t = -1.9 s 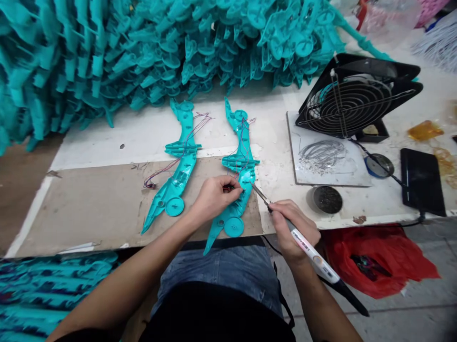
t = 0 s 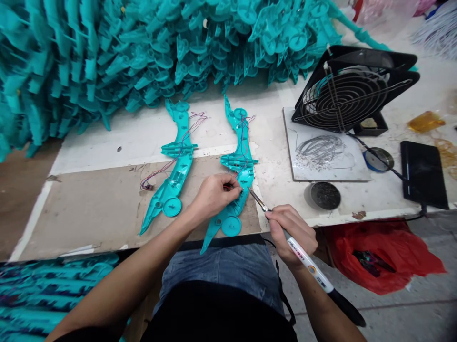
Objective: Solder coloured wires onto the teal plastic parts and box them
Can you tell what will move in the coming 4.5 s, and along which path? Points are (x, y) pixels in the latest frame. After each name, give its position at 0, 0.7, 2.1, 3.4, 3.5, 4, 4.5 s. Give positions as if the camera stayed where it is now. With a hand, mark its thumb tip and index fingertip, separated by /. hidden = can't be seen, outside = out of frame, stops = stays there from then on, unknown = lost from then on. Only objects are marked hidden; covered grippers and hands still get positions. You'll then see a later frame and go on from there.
soldering iron with white handle: (300, 253) (304, 255) (399, 210) (312, 252) (313, 252) (316, 255) (330, 265)
left hand: (238, 189)/(239, 192) (237, 188)/(239, 191) (242, 194)/(240, 194) (242, 190)/(243, 194) (242, 190)/(243, 194) (243, 190)/(245, 194) (245, 230)/(239, 196)
right hand: (271, 220)/(264, 215) (275, 222)/(268, 217) (370, 183)/(359, 179) (280, 220)/(274, 211) (282, 221)/(276, 211) (286, 221)/(281, 212) (300, 227)/(295, 217)

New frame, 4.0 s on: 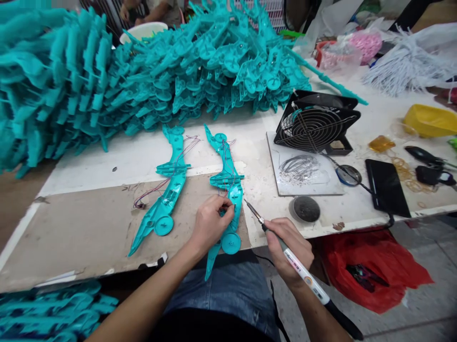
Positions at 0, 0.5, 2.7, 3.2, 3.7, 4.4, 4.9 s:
soldering iron with white handle: (294, 261) (307, 273) hidden hidden hidden hidden hidden
teal plastic part with wires: (228, 179) (227, 183) (129, 170) hidden outside outside outside
teal plastic part with wires: (174, 174) (174, 174) (125, 160) hidden outside outside outside
left hand: (231, 205)/(233, 208) (232, 243)/(226, 210) (104, 202)/(139, 194) unknown
right hand: (269, 232)/(263, 223) (281, 237)/(275, 227) unknown

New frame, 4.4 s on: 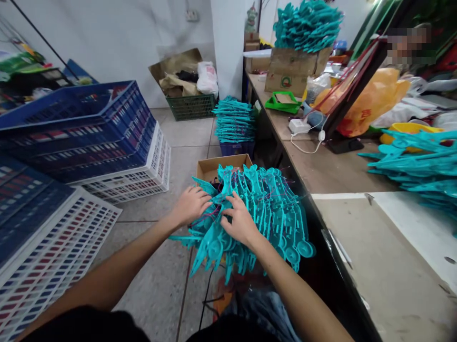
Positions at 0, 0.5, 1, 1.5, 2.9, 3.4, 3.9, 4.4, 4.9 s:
teal plastic part with wires: (226, 207) (225, 217) (225, 217) hidden hidden hidden hidden hidden hidden
teal plastic part: hidden hidden hidden hidden hidden hidden hidden outside (424, 319)
left hand: (212, 201)/(212, 200) (234, 197)/(232, 191) (248, 210)/(250, 191) (300, 231)/(305, 219) unknown
right hand: (221, 217)/(218, 215) (222, 227)/(226, 213) (274, 227)/(286, 217) outside unknown

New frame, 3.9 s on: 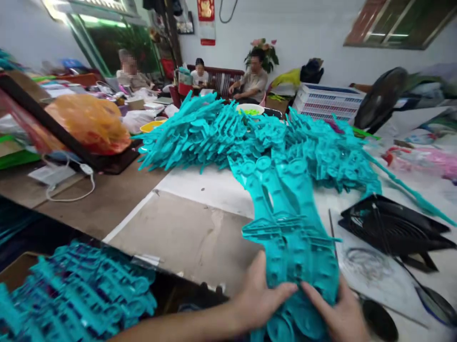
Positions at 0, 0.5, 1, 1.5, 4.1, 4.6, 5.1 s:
teal plastic part: (270, 233) (232, 229) (198, 217) (199, 219) hidden hidden hidden
teal plastic part: (278, 233) (241, 224) (240, 227) (242, 227) hidden hidden hidden
teal plastic part: (291, 231) (263, 232) (264, 232) (262, 231) hidden hidden hidden
teal plastic part: (308, 236) (295, 247) (297, 249) (297, 249) hidden hidden hidden
teal plastic part: (316, 237) (306, 246) (325, 251) (318, 258) (318, 258) hidden hidden
left hand: (299, 281)/(286, 248) (246, 251)/(240, 251) (198, 239)/(192, 228) (235, 263)/(237, 242) unknown
right hand: (303, 275)/(313, 255) (302, 262)/(301, 258) (328, 263)/(335, 251) (261, 254)/(268, 235) outside unknown

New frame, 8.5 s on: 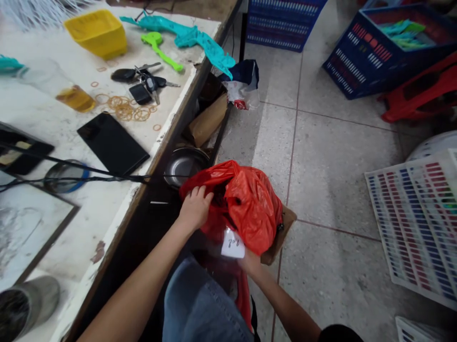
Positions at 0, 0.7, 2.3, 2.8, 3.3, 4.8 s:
red plastic bag: (239, 204) (252, 209) (260, 199) (259, 204) (255, 208) (245, 222)
bundle of coloured wires: (243, 216) (243, 216) (243, 216) (243, 216) (243, 216) (241, 251)

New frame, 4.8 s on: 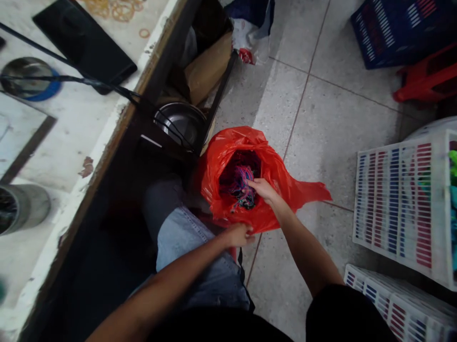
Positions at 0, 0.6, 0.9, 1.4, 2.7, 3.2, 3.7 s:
red plastic bag: (244, 179) (251, 179) (251, 179) (251, 179) (250, 169) stops
bundle of coloured wires: (243, 187) (237, 194) (239, 187) hidden (246, 186) (245, 195) (246, 192)
left hand: (258, 236)/(252, 232) (227, 185)/(230, 193) (219, 172)/(220, 175) unknown
right hand: (246, 178)/(246, 184) (247, 187)/(246, 188) (238, 185)/(241, 180) (234, 182)/(229, 183) (228, 184)/(227, 185) stops

